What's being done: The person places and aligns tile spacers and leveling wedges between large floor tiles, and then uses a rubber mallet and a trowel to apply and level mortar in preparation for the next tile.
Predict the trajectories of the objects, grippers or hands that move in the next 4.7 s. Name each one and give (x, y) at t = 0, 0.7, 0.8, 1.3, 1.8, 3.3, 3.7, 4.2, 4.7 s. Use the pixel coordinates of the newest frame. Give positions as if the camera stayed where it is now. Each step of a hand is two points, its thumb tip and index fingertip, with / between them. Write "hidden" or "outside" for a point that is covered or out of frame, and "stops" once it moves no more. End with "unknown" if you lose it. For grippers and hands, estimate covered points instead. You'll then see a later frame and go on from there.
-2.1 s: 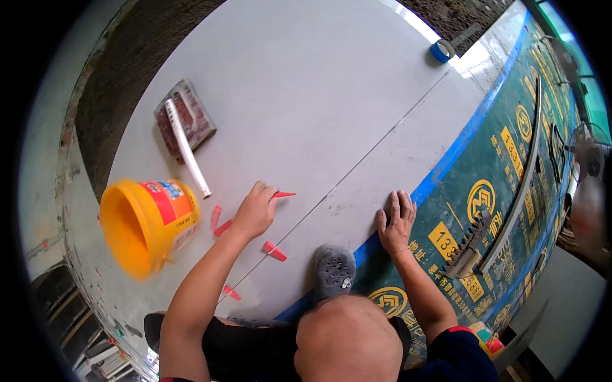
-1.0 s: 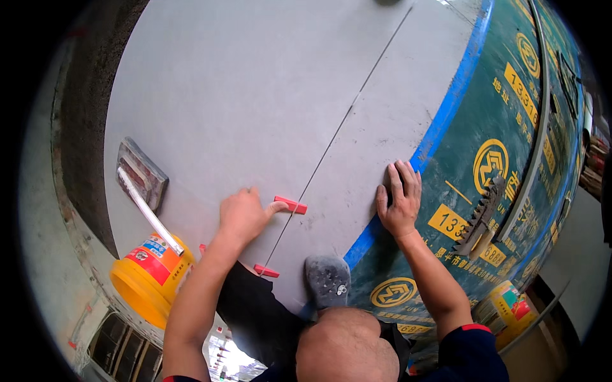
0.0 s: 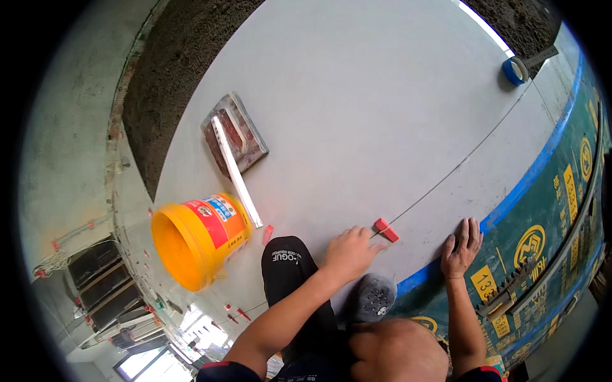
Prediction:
red leveling wedge: hidden hidden hidden (310, 239) (456, 151) (468, 163) stops
red leveling wedge: (268, 234) (268, 234) (268, 234) hidden hidden hidden (334, 190) (504, 92) (518, 97)
left hand: (375, 245)/(361, 237) (265, 232)/(259, 224) (265, 232)/(260, 225) (317, 240)/(309, 226) (446, 141)/(439, 143) (295, 243)/(293, 236) (329, 197)/(327, 187) (493, 93)/(498, 90) (504, 90)/(511, 91)
right hand: (454, 236)/(466, 219) (402, 209)/(414, 181) (404, 206)/(418, 177) (422, 205)/(434, 179) (516, 186)/(532, 185) (524, 186)/(537, 183) (515, 182)/(532, 180) (509, 184)/(527, 180) (506, 186)/(526, 182)

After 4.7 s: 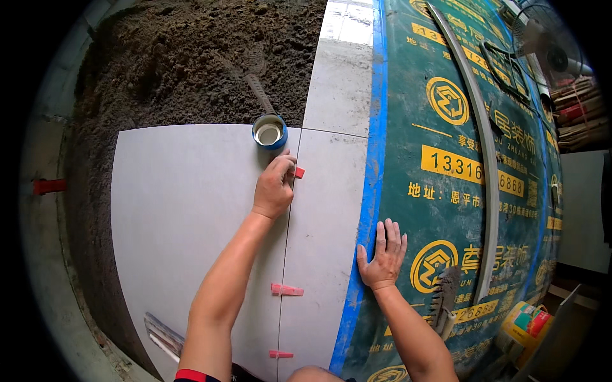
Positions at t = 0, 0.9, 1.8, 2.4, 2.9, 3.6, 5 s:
blue tape roll: (270, 133) (270, 133) (270, 133) (270, 133) (265, 129) (182, 175) (182, 175)
left hand: (287, 173)/(293, 166) (299, 175)/(281, 184) (281, 225)/(238, 201) (253, 254)/(234, 220) (262, 160)/(274, 143) (275, 187)/(272, 180) (313, 159)/(296, 166)
right hand: (363, 248)/(383, 224) (361, 254)/(380, 228) (364, 243)/(383, 219) (364, 244)/(385, 219) (363, 254)/(382, 228) (365, 271)/(386, 244) (372, 262)/(395, 237)

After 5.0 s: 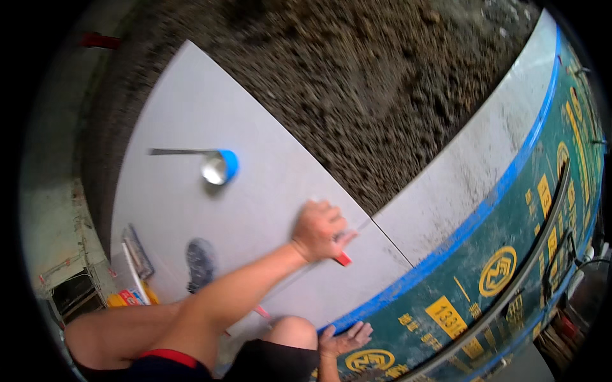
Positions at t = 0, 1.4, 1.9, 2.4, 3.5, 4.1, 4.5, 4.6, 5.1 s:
left hand: (352, 235)/(333, 235) (170, 343)/(177, 343) (208, 336)/(212, 336) (190, 341)/(188, 341) (181, 338)/(179, 340) stops
right hand: (331, 325)/(362, 322) (358, 283)/(383, 280) (389, 266)/(405, 252) (149, 294)/(158, 274) (146, 291)/(138, 277) (148, 303)/(138, 290) (143, 300)/(134, 289) (143, 300)/(133, 289) unknown

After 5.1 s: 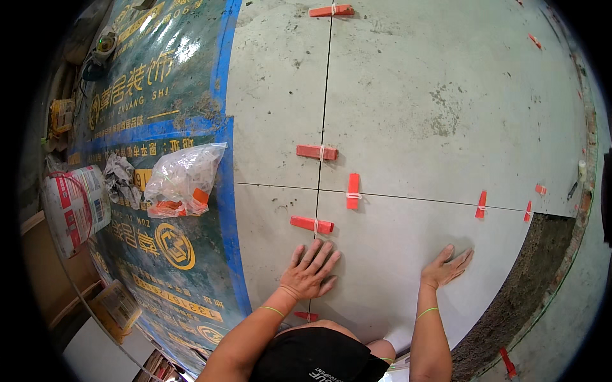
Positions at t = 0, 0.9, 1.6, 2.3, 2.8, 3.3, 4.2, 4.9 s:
left hand: (334, 278)/(338, 252) (319, 275)/(324, 250) (312, 268)/(317, 243) (305, 269)/(307, 242) (318, 274)/(319, 247) (288, 251)/(261, 237) (287, 172)/(245, 148) (491, 199)/(511, 160)

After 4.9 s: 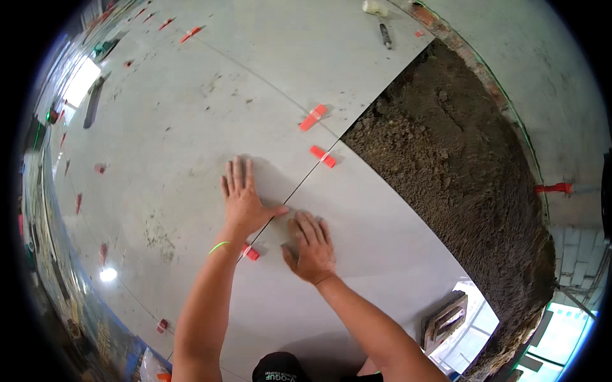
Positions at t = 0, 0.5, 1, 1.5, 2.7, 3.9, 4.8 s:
white rubber mallet: (380, 20) (380, 20) (380, 20) (380, 20) (388, 54) outside outside
left hand: (278, 206)/(245, 162) (306, 174)/(272, 153) (279, 171)/(251, 161) (283, 174)/(254, 162) (289, 173)/(257, 162) (308, 235)/(298, 214) (392, 375)/(398, 356)
right hand: (285, 248)/(294, 221) (285, 254)/(287, 234) (324, 247)/(320, 232) (344, 151)/(336, 153) (383, 61)/(381, 65) outside outside

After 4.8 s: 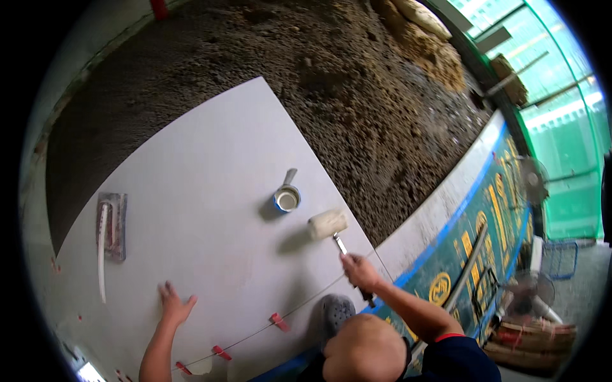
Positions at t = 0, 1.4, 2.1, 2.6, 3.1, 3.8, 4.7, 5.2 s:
white rubber mallet: (338, 244) (248, 249) (249, 254) (253, 265) stops
notched trowel: hidden hidden hidden hidden outside (373, 377) (380, 220) (346, 200)
left hand: (194, 300)/(165, 283) outside (267, 376)/(269, 376) (226, 336)/(223, 326) (237, 233)/(226, 196) (243, 240)/(230, 197) (258, 250)/(229, 207) (267, 252)/(232, 212)
right hand: (340, 256)/(344, 269) (285, 248)/(283, 235) (307, 263)/(315, 249) (406, 312)/(409, 315) outside outside (386, 211)/(394, 220) (352, 191)/(360, 203)

